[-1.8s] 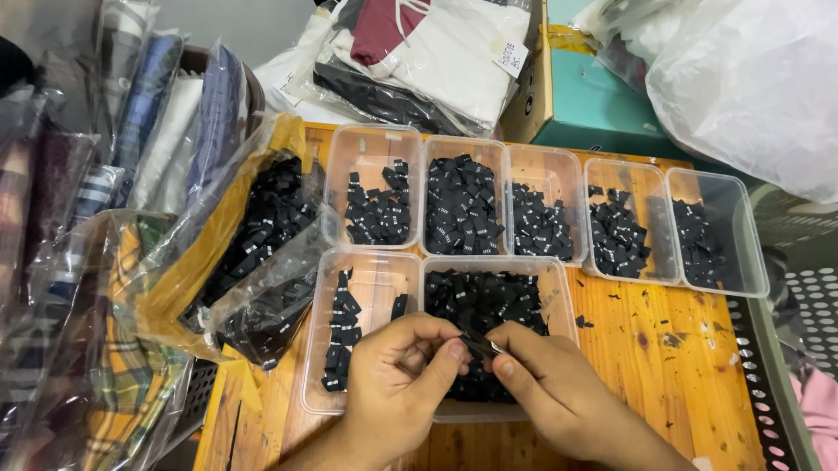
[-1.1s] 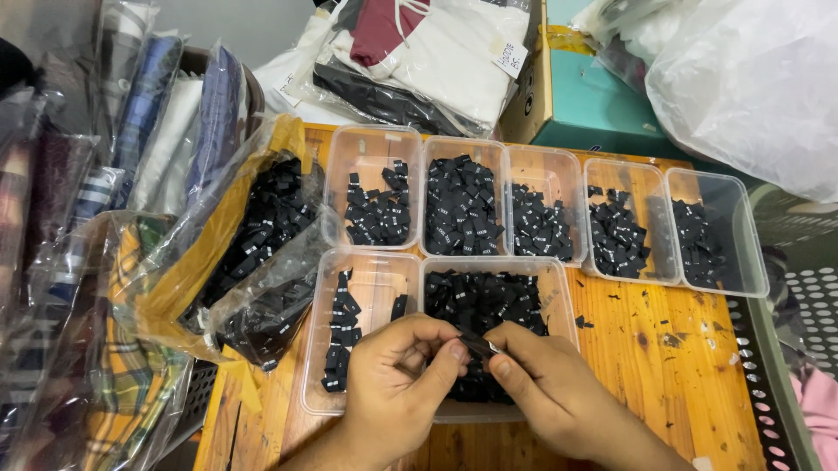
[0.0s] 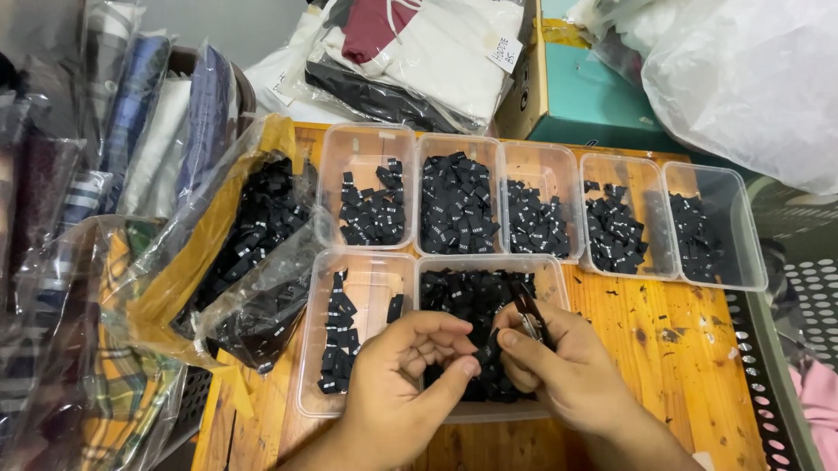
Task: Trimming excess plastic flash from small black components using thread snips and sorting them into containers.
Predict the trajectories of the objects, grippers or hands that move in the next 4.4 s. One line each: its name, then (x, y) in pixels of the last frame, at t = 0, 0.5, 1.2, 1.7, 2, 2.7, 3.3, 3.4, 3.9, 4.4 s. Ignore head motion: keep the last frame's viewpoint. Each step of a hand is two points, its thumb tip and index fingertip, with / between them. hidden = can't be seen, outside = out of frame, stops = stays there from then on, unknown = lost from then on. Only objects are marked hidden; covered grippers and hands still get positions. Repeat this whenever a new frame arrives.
black thread snips: (530, 317) (532, 318) (526, 334) (521, 339) (524, 336) stops
small black component: (492, 343) (489, 351) (478, 340) (475, 344) stops
left hand: (472, 363)/(469, 326) (471, 360)/(467, 335) (471, 348)/(462, 344) (473, 353)/(469, 340) (473, 353)/(465, 346) (470, 354)/(463, 351) (474, 353)/(468, 340) stops
right hand: (502, 333)/(502, 344) (505, 336)/(504, 350) (496, 338)/(490, 339) (490, 344)/(482, 342) (489, 346)/(486, 338) (489, 348)/(485, 343) (490, 345)/(485, 342) (488, 344)/(485, 341) (487, 343)/(483, 338) (487, 349)/(485, 346)

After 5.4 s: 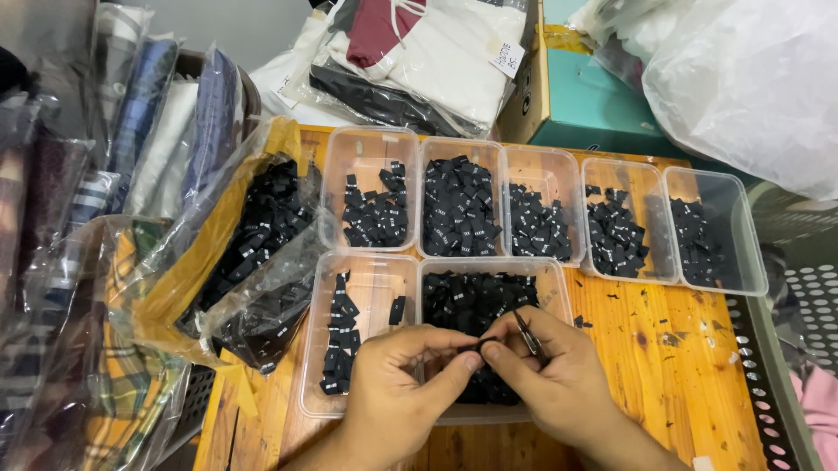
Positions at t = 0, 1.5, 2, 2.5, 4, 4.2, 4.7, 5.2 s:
left hand: (477, 358)/(475, 344) (472, 357)/(460, 332) (472, 353)/(455, 329) (460, 354)/(455, 322) (469, 358)/(457, 319) (466, 358)/(455, 319) (463, 359)/(455, 324) (463, 359)/(457, 330)

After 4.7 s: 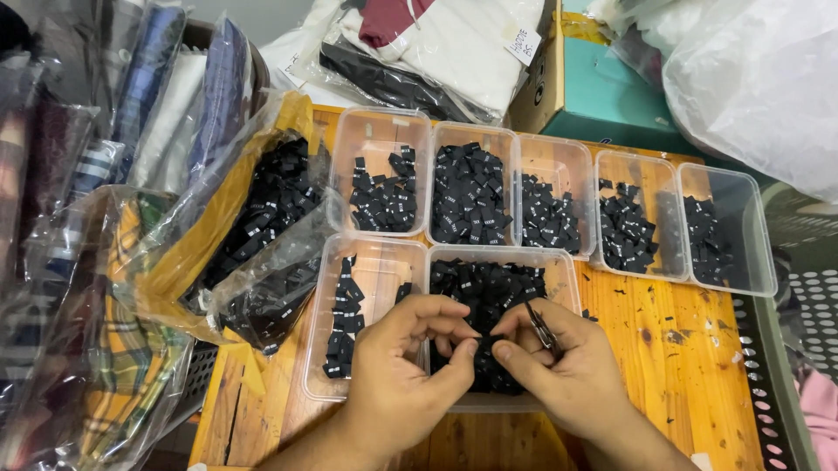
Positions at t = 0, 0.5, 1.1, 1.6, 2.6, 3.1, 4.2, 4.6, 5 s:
black thread snips: (542, 328) (540, 330) (538, 327) (540, 331) (551, 345) (546, 335) (492, 332) (483, 337) (481, 334)
small black component: (486, 343) (484, 341) (484, 339) (486, 344) (490, 351) (487, 346) (461, 316) stops
left hand: (474, 346)/(468, 311) (475, 346)/(470, 317) (475, 349)/(473, 315) (476, 345)/(463, 305) (478, 362)/(460, 353) (472, 347)/(462, 339) (443, 321)/(445, 316) (449, 326)/(452, 318) (454, 329)/(457, 318)
right hand: (498, 347)/(499, 342) (496, 346)/(497, 341) (492, 339)/(498, 339) (493, 353)/(494, 340) (506, 348)/(502, 343) (502, 348)/(496, 337) (502, 348)/(472, 338) (490, 351)/(472, 358) (491, 351)/(474, 355)

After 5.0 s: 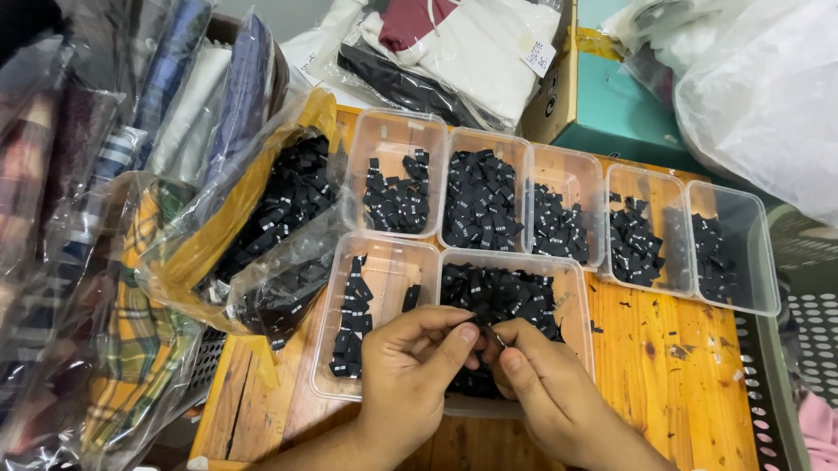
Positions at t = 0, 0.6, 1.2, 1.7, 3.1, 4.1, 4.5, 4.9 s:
right hand: (506, 355)/(486, 358) (517, 337)/(498, 369) (512, 340)/(487, 366) (508, 343)/(482, 360) (501, 346)/(486, 373) (506, 352)/(489, 374) (519, 338)/(511, 379) (514, 341)/(505, 376)

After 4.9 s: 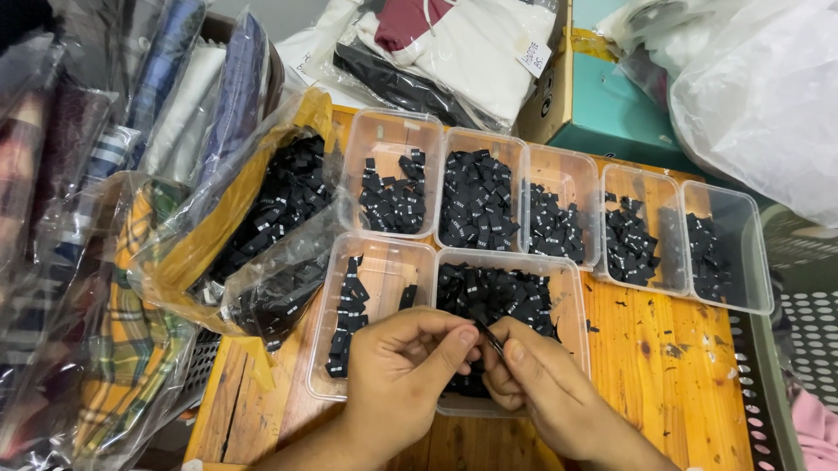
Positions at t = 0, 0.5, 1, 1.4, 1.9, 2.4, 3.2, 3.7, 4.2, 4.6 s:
right hand: (510, 342)/(501, 377) (511, 342)/(497, 376) (508, 339)/(498, 376) (513, 336)/(485, 365) (509, 339)/(483, 359) (505, 341)/(481, 364) (504, 342)/(486, 369) stops

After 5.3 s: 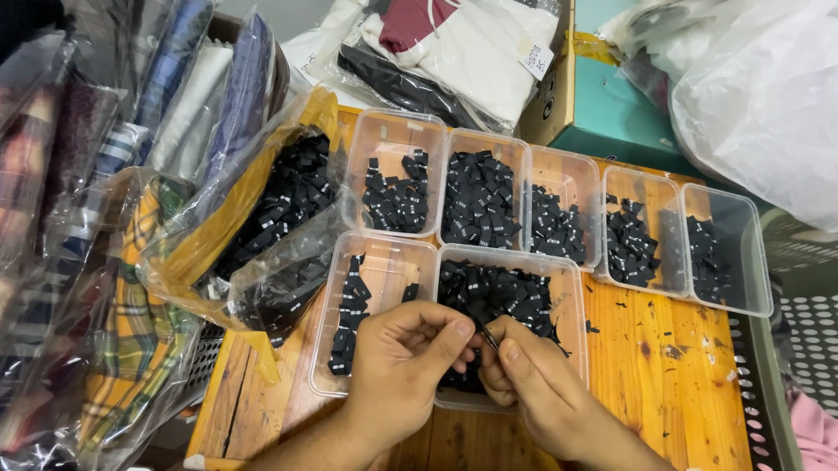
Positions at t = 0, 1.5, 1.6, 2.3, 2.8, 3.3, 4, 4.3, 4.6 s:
black thread snips: (490, 338) (492, 339) (492, 339) (545, 339) (586, 347) (623, 354) (650, 385) stops
small black component: (477, 318) (480, 322) (479, 322) (539, 321) (588, 331) (639, 339) (672, 369) stops
large clear tub of black components: (508, 324) (508, 324) (508, 324) (508, 324) (494, 333) (526, 327) (542, 331) stops
left hand: (468, 325)/(471, 332) (473, 330)/(478, 337) (472, 329)/(476, 336) (529, 323)/(533, 333) (577, 328)/(582, 341) (627, 341)/(635, 350) (660, 365)/(666, 378) stops
right hand: (505, 344)/(485, 371) (505, 344)/(483, 365) (507, 345)/(482, 365) (564, 348)/(529, 367) (606, 361)/(573, 378) (640, 372)/(602, 385) (669, 402)/(633, 418) stops

